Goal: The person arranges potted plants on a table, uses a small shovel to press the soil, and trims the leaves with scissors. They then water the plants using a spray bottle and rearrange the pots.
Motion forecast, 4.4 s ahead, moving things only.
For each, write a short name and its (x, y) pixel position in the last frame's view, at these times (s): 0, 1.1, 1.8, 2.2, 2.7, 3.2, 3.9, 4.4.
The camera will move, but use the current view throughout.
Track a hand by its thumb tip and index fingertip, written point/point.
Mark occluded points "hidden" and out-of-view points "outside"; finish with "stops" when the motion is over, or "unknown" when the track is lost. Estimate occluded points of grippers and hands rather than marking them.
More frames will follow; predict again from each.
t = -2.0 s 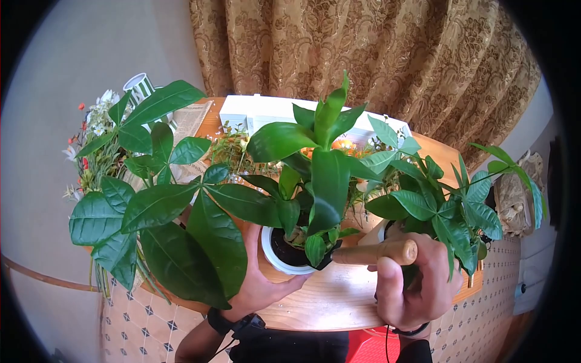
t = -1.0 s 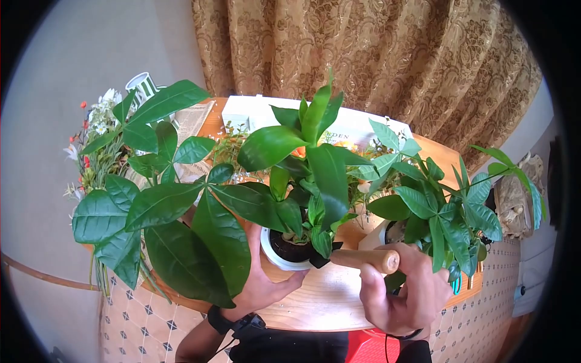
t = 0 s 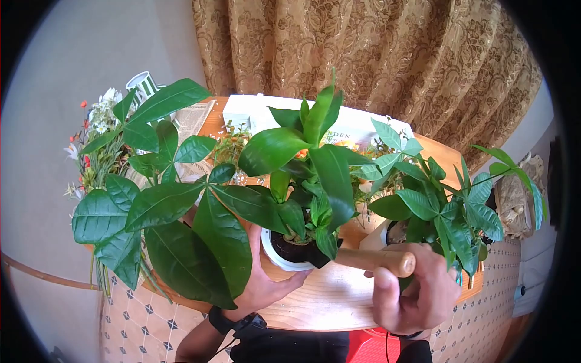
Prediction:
right hand: (371, 270)/(400, 248) (356, 268)/(385, 244) (365, 265)/(390, 242) (368, 264)/(397, 242) (357, 271)/(386, 249) (364, 267)/(390, 243) (367, 267)/(392, 244) (354, 262)/(384, 247)

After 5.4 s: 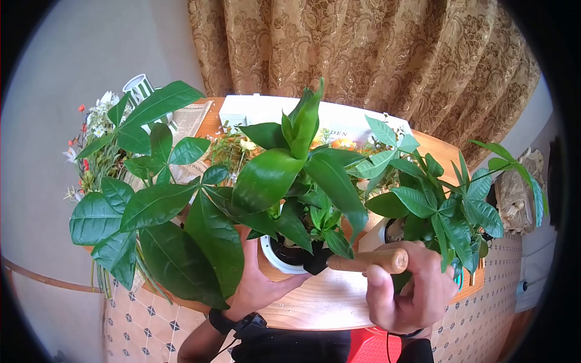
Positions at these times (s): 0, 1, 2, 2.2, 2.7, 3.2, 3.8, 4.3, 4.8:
small shovel with wooden handle: (350, 263) (348, 257) (354, 256) (348, 256) (347, 255) (336, 261) (351, 257) (344, 260) (338, 263)
right hand: (354, 267)/(389, 247) (356, 268)/(387, 244) (365, 269)/(389, 246) (352, 262)/(383, 243) (351, 261)/(383, 243) (346, 268)/(373, 248) (358, 268)/(386, 242) (352, 273)/(384, 249) (344, 272)/(378, 251)

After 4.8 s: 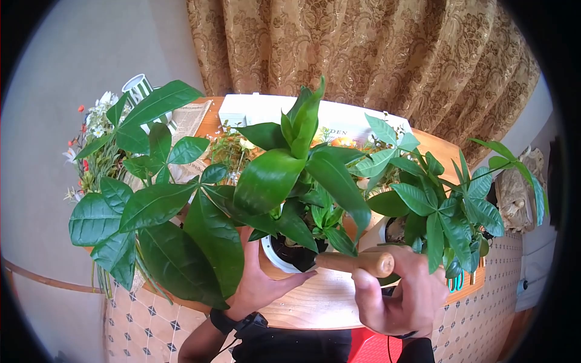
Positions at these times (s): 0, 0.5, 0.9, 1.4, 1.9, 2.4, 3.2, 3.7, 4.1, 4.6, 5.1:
small shovel with wooden handle: (338, 262) (342, 261) (340, 261) (344, 260) (345, 259) (348, 256) (350, 255) (348, 256) (370, 247) (361, 245) (350, 251)
right hand: (344, 272)/(378, 251) (352, 268)/(382, 248) (346, 269)/(378, 249) (352, 267)/(384, 246) (351, 270)/(382, 248) (356, 266)/(387, 244) (361, 267)/(388, 245) (361, 263)/(388, 244) (379, 247)/(409, 234) (369, 241)/(394, 232) (361, 251)/(385, 239)

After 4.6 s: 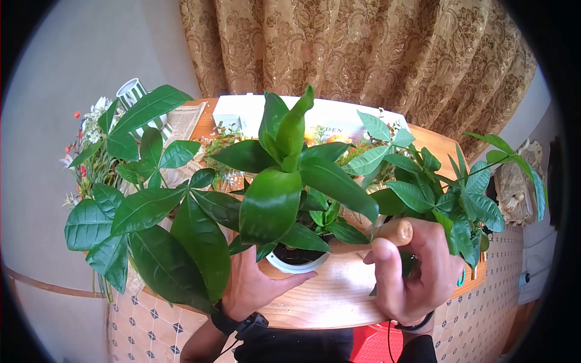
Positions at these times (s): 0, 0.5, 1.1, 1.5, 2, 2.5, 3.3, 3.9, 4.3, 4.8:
small shovel with wooden handle: (354, 245) (343, 251) (344, 254) (340, 253) (347, 253) (352, 251) (345, 253) (341, 253) (357, 254) (345, 251)
right hand: (363, 241)/(388, 232) (355, 251)/(379, 240) (357, 251)/(381, 242) (353, 253)/(375, 242) (359, 253)/(380, 242) (361, 250)/(387, 241) (360, 256)/(384, 238) (352, 256)/(373, 239) (391, 257)/(407, 236) (358, 248)/(380, 236)

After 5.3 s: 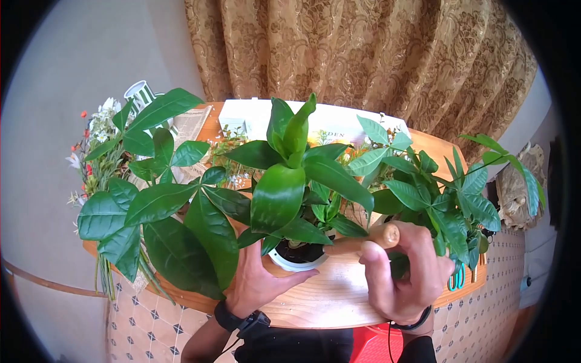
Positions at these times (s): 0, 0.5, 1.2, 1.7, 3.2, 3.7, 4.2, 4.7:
small shovel with wooden handle: (346, 245) (345, 247) (345, 253) (339, 251) (345, 253) (344, 256) (328, 256) (345, 262)
right hand: (360, 243)/(381, 234) (355, 245)/(377, 235) (357, 258)/(382, 238) (351, 259)/(370, 241) (356, 262)/(379, 240) (350, 263)/(378, 239) (332, 265)/(361, 245) (351, 279)/(385, 251)

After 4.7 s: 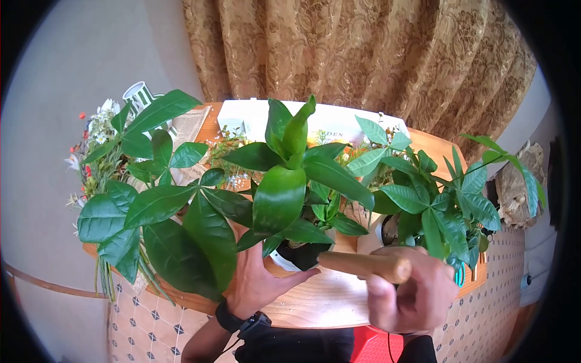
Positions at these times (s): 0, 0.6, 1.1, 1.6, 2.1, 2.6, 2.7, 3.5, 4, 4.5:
small shovel with wooden handle: (345, 262) (440, 309) (453, 299) (475, 282) (482, 249) (473, 251) (472, 251) (458, 254) hidden hidden
dracaena plant in round white pot: (296, 213) (298, 216) (334, 215) stops
left hand: (315, 273)/(276, 217) (308, 269)/(266, 217) (307, 315)/(284, 270) (380, 276)/(370, 233) (393, 272)/(388, 249) (388, 272)/(385, 248) (389, 272)/(386, 247) (396, 285)/(396, 255) (367, 278)/(368, 258) (359, 276)/(359, 257)
right hand: (352, 279)/(385, 251) (498, 333)/(494, 303) (482, 314)/(476, 305) (495, 295)/(494, 286) (488, 258)/(497, 243) (482, 271)/(494, 251) (475, 266)/(489, 247) (457, 271)/(468, 246) (468, 261)/(478, 250) (468, 259)/(477, 251)

